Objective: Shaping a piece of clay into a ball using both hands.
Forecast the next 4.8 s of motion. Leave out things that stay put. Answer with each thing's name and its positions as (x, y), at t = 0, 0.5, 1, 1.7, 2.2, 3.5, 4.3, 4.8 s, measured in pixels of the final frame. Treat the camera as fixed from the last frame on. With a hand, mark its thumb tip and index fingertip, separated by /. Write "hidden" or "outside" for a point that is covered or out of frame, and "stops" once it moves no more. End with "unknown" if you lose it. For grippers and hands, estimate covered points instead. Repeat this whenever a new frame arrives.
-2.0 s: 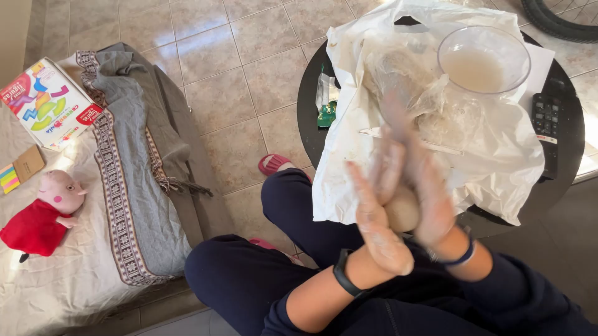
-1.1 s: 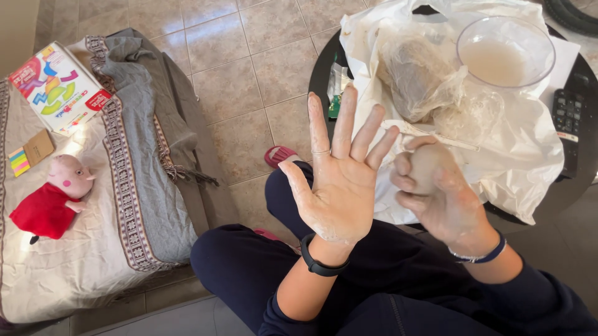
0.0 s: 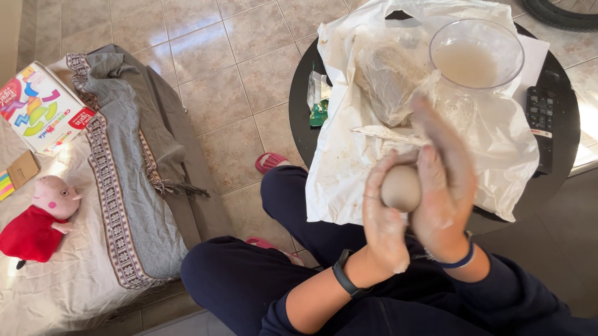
grey-beige clay ball: (402, 188) (371, 184) (367, 179) (423, 190) (428, 176) (380, 206) (358, 184) (382, 174)
left hand: (387, 205)/(383, 152) (414, 189)/(375, 134) (398, 176)/(343, 123) (420, 204)/(349, 137) (372, 164)/(396, 138) (342, 189)/(346, 135) (293, 168)/(304, 113) (334, 180)/(305, 119)
right hand: (430, 150)/(424, 113) (478, 203)/(376, 168) (400, 269)/(358, 227) (383, 199)/(403, 182) (473, 113)/(465, 153) (437, 168)/(393, 105) (427, 140)/(378, 96) (401, 135)/(348, 132)

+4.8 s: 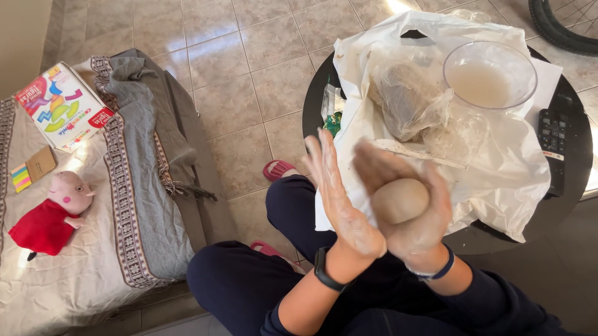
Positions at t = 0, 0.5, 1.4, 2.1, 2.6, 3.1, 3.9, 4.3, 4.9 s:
grey-beige clay ball: (400, 201) (417, 240) (361, 248) (407, 221) (347, 209) (427, 209) (381, 214) (403, 224) (424, 227)
left hand: (355, 210)/(327, 145) (403, 230)/(434, 168) (295, 261)/(268, 183) (369, 237)/(353, 160) (272, 210)/(265, 141) (369, 226)/(385, 153) (344, 185)/(361, 147) (371, 190)/(371, 145) (413, 273)/(422, 210)
right hand: (422, 163)/(367, 156) (433, 206)/(459, 132) (406, 256)/(357, 185) (483, 179)/(444, 111) (388, 219)/(347, 160) (500, 165)/(473, 103) (486, 205)/(455, 130) (495, 208)/(460, 137) (478, 162)/(408, 138)

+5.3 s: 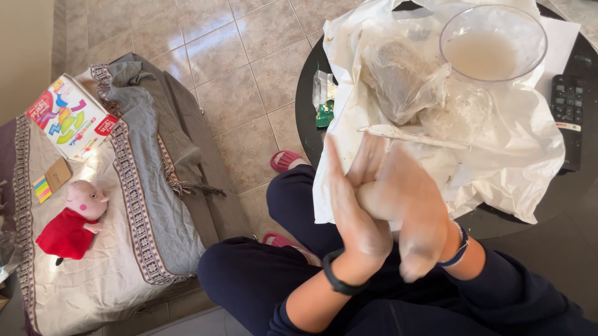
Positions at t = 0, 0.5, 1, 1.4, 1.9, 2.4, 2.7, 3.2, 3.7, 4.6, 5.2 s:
grey-beige clay ball: (379, 200) (396, 196) (387, 189) (354, 183) (409, 191) (428, 186) (431, 185) (441, 173) (373, 190) (351, 200) (354, 199)
left hand: (337, 184)/(327, 139) (401, 222)/(402, 186) (348, 171)/(341, 130) (316, 149)/(330, 116) (341, 159)/(379, 118) (369, 168)/(412, 149) (364, 166)/(416, 146) (409, 170)/(428, 150) (343, 163)/(362, 129) (297, 174)/(327, 123) (296, 175)/(334, 122)
right hand: (390, 269)/(360, 209) (436, 155)/(407, 110) (469, 171)/(443, 103) (401, 214)/(399, 127) (399, 176)/(405, 177) (431, 162)/(429, 181) (418, 161)/(416, 172) (496, 156)/(422, 148) (413, 206)/(389, 139) (378, 231)/(356, 177) (385, 249)/(356, 200)

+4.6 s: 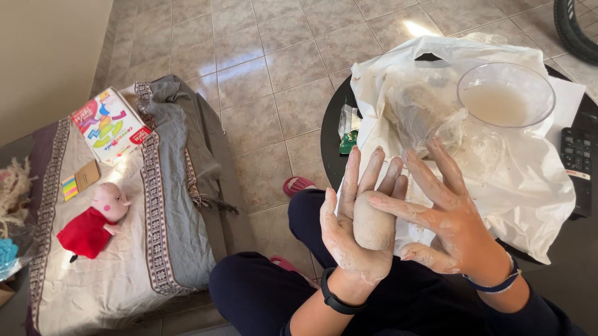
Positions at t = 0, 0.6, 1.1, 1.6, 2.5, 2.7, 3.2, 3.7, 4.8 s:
left hand: (326, 190)/(356, 147) (326, 191)/(363, 147) (322, 190)/(346, 146) (339, 190)/(361, 148) (328, 191)/(353, 153) (326, 191)/(350, 152) (323, 191)/(353, 153) (350, 188)/(372, 170) (360, 201)/(385, 181)
right hand: (400, 251)/(381, 199) (405, 270)/(380, 220) (479, 267)/(402, 268) (472, 206)/(381, 199) (438, 277)/(379, 249) (441, 288)/(380, 262) (439, 264)/(386, 226) (442, 245)/(398, 189) (421, 274)/(386, 225)

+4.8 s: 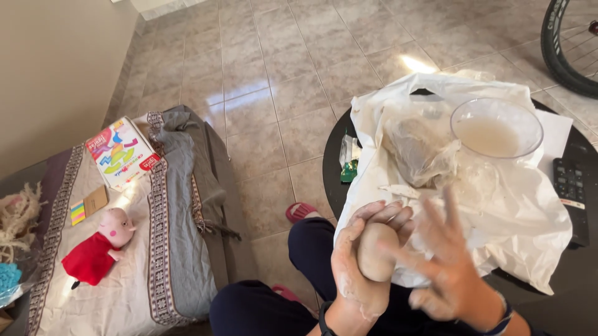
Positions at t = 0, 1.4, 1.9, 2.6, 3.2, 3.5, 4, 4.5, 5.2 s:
grey-beige clay ball: (377, 251) (423, 252) (389, 253) (440, 254) (392, 259) (372, 249) (470, 246) (390, 241) (482, 239)
left hand: (357, 223)/(381, 204) (376, 228)/(420, 213) (354, 228)/(374, 197) (376, 237)/(369, 187) (353, 214)/(388, 189) (324, 213)/(351, 175) (348, 207)/(380, 181) (348, 212)/(378, 188) (360, 203)/(394, 177)
right hand: (417, 296)/(382, 247) (460, 264)/(442, 282) (500, 233)/(445, 178) (473, 214)/(443, 246) (471, 256)/(447, 208) (421, 274)/(407, 225) (520, 271)/(465, 235) (434, 246)/(409, 202) (512, 226)/(467, 222)

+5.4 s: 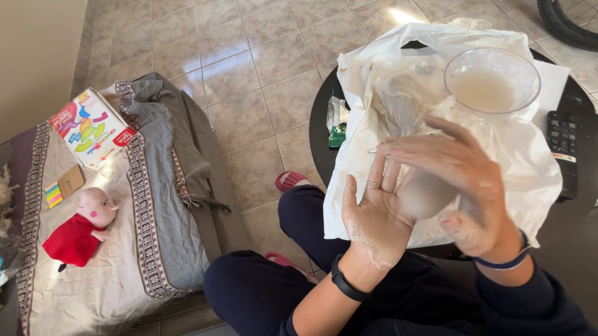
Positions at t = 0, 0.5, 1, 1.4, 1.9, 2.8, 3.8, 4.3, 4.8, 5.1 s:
grey-beige clay ball: (426, 191) (399, 201) (540, 183) (404, 205) (435, 220) (455, 148) (480, 180) (412, 232) (402, 244) (400, 260)
left hand: (350, 175)/(387, 147) (334, 176)/(374, 140) (354, 173)/(380, 141) (345, 175)/(384, 144) (353, 184)/(390, 148) (335, 178)/(345, 144) (358, 210)/(369, 178) (293, 218)/(301, 142) (283, 243)/(275, 155) (268, 255)/(262, 163)
right hand: (448, 213)/(402, 159) (376, 237)/(384, 191) (499, 196)/(471, 170) (449, 188)/(410, 165) (437, 207)/(416, 206) (501, 134)/(448, 107) (518, 150)/(467, 108) (392, 235)/(363, 203) (379, 251)/(353, 209) (376, 270)/(343, 226)

